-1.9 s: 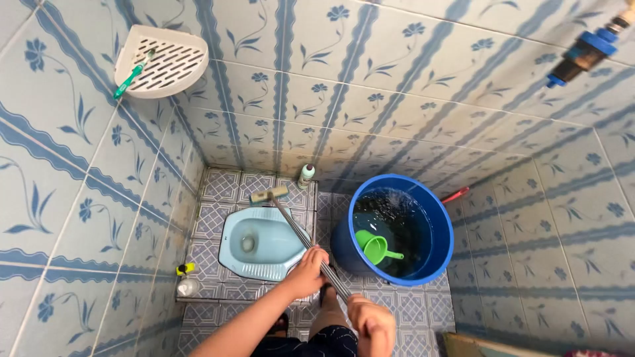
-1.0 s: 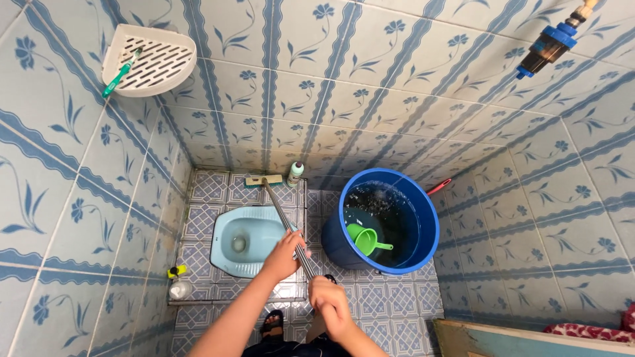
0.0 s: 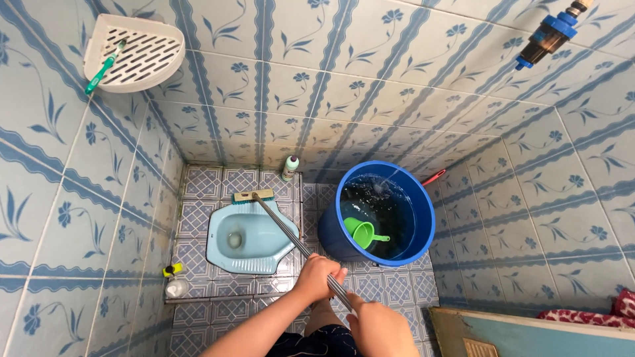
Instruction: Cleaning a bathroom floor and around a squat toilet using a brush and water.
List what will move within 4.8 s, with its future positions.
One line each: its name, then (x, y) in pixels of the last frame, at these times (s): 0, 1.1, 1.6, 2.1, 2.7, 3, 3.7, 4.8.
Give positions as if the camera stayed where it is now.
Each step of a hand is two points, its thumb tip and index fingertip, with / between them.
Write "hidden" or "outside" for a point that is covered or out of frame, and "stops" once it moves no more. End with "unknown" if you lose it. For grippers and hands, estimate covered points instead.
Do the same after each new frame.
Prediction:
long-handled scrub brush: (292, 238) (298, 245) (285, 249) (313, 254) (288, 257) (308, 252) (281, 252) (262, 255)
left hand: (344, 272)/(328, 279) (354, 291)/(340, 297) (335, 286)/(322, 294) (358, 305)/(344, 310) (333, 294)/(323, 302) (350, 295)/(338, 304) (332, 294)/(319, 302) (311, 272)/(305, 271)
right hand: (348, 319)/(348, 292) (365, 337)/(355, 307) (343, 337)/(334, 311) (350, 340)/(347, 309) (326, 336)/(324, 302) (341, 336)/(340, 300) (329, 333)/(325, 301) (353, 316)/(331, 282)

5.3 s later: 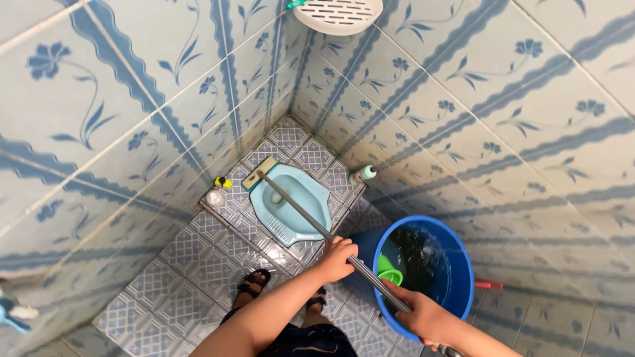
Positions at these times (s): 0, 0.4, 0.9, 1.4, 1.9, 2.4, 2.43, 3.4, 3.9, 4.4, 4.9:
long-handled scrub brush: (313, 222) (340, 223) (336, 253) (317, 321) (280, 346) (284, 312) (288, 310) (313, 268) (298, 271) (284, 271) (267, 271)
green plastic water dipper: (389, 274) (389, 274) (389, 274) (389, 274) (389, 274) (376, 289) (377, 288) (400, 292) (415, 247) (417, 189) (424, 176)
left hand: (362, 262)/(351, 257) (386, 251)/(375, 250) (393, 271)/(382, 273) (377, 328)/(366, 329) (308, 338)/(307, 328) (315, 293)/(311, 286) (319, 289)/(315, 282) (319, 266)/(316, 261) (304, 271)/(299, 264) (291, 271)/(288, 263) (273, 271)/(270, 264)
right hand: (401, 319)/(383, 281) (434, 301)/(407, 266) (456, 318)/(421, 287) outside/(402, 344) (346, 319)/(323, 326) (388, 296)/(393, 296) (389, 294)/(395, 294) (389, 297)/(390, 307) (400, 265)/(402, 274) (397, 200)/(399, 204) (401, 183)/(404, 192)

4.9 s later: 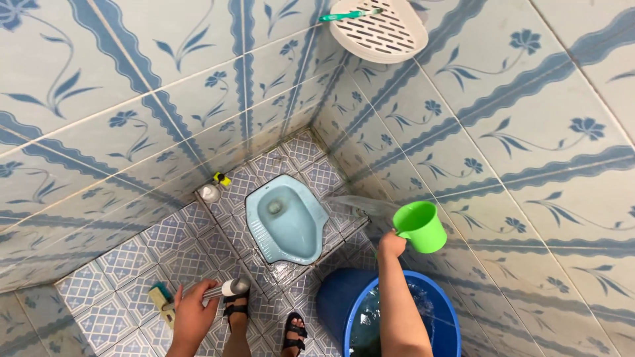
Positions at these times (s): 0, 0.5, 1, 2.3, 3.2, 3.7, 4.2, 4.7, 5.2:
long-handled scrub brush: (208, 294) (204, 298) (208, 296) (204, 339) (160, 328) (162, 305) (195, 295) (224, 313) (233, 333)
green plastic water dipper: (420, 226) (406, 192) (412, 209) (375, 309) (327, 198) (381, 124) (426, 199) (391, 333) (360, 331)
left hand: (216, 295)/(215, 285) (214, 297)/(214, 289) (216, 299)/(215, 290) (216, 331)/(210, 330) (178, 318)/(171, 313) (178, 295)/(175, 293) (206, 301)/(208, 288) (233, 312)/(230, 301) (246, 331)/(243, 325)
right hand: (393, 227)/(394, 238) (377, 203)/(384, 210) (379, 223)/(392, 224) (369, 335)/(372, 343) (322, 221)/(325, 225) (357, 150)/(366, 148) (401, 237)/(414, 223) (380, 350)/(385, 353) (353, 340)/(353, 342)

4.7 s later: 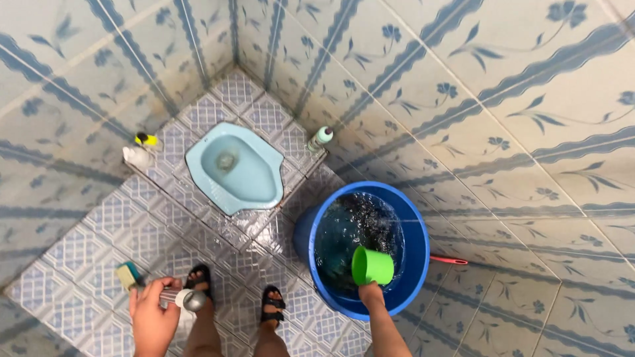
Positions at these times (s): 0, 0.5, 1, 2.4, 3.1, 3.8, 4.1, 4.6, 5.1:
long-handled scrub brush: (167, 296) (182, 312) (174, 305) (75, 247) (48, 250) (153, 283) (204, 288) (207, 296) (191, 315)
green plastic water dipper: (372, 267) (342, 273) (347, 245) (67, 12) outside (376, 225) (371, 262) (344, 265) (343, 258)
left hand: (178, 292)/(171, 282) (198, 307)/(193, 302) (194, 306)/(192, 284) (99, 213)/(104, 209) (64, 232)/(69, 250) (175, 266)/(165, 282) (226, 272)/(216, 287) (225, 284)/(216, 301) (214, 292)/(203, 309)
right hand: (364, 285)/(371, 286) (339, 282)/(340, 284) (340, 287)/(344, 282) (139, 127)/(159, 118) (235, 60)/(243, 33) (358, 254)/(366, 250) (366, 287)/(371, 283) (338, 287)/(342, 290) (354, 298)/(350, 289)

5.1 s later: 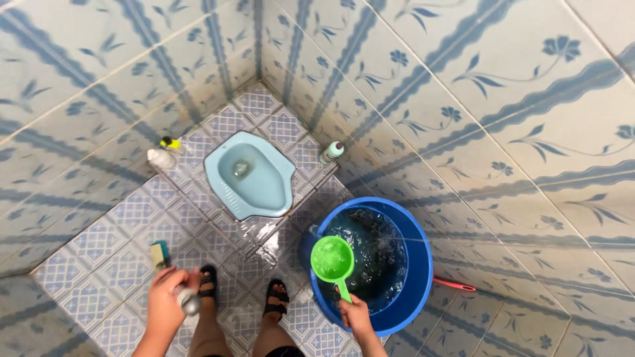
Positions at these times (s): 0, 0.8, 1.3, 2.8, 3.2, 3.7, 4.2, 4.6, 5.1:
long-handled scrub brush: (176, 288) outside outside (74, 264) (67, 257) (10, 284) outside outside outside
green plastic water dipper: (332, 260) (244, 223) (171, 193) (384, 280) stops
left hand: (199, 270)/(187, 284) outside outside (87, 236)/(91, 249) (137, 229)/(138, 229) (109, 248)/(102, 244) (71, 222)/(71, 218) (63, 192)/(62, 194) (58, 177)/(51, 175)
right hand: (339, 300)/(337, 292) (234, 250)/(237, 253) (158, 230)/(162, 221) (301, 251)/(310, 233) outside (35, 242)/(58, 259) outside/(17, 230) (4, 174)/(23, 188) outside/(0, 170)

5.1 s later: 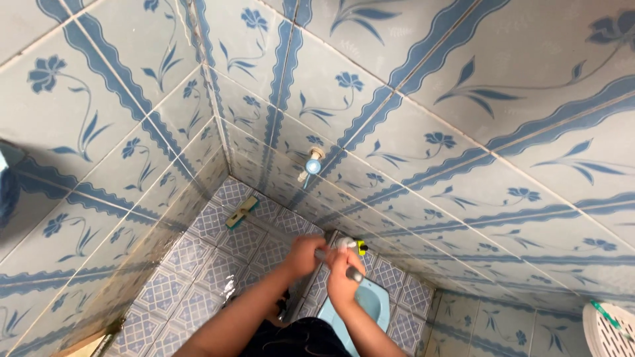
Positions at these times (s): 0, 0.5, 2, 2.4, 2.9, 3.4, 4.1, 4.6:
long-handled scrub brush: (286, 237) (277, 246) (224, 275) (232, 328) outside outside outside outside
left hand: (323, 254)/(322, 249) (319, 272)/(314, 268) (251, 318)/(259, 306) outside outside outside outside outside/(210, 354)
right hand: (342, 249)/(335, 264) (342, 273)/(332, 287) (263, 330)/(249, 336) outside outside outside outside outside

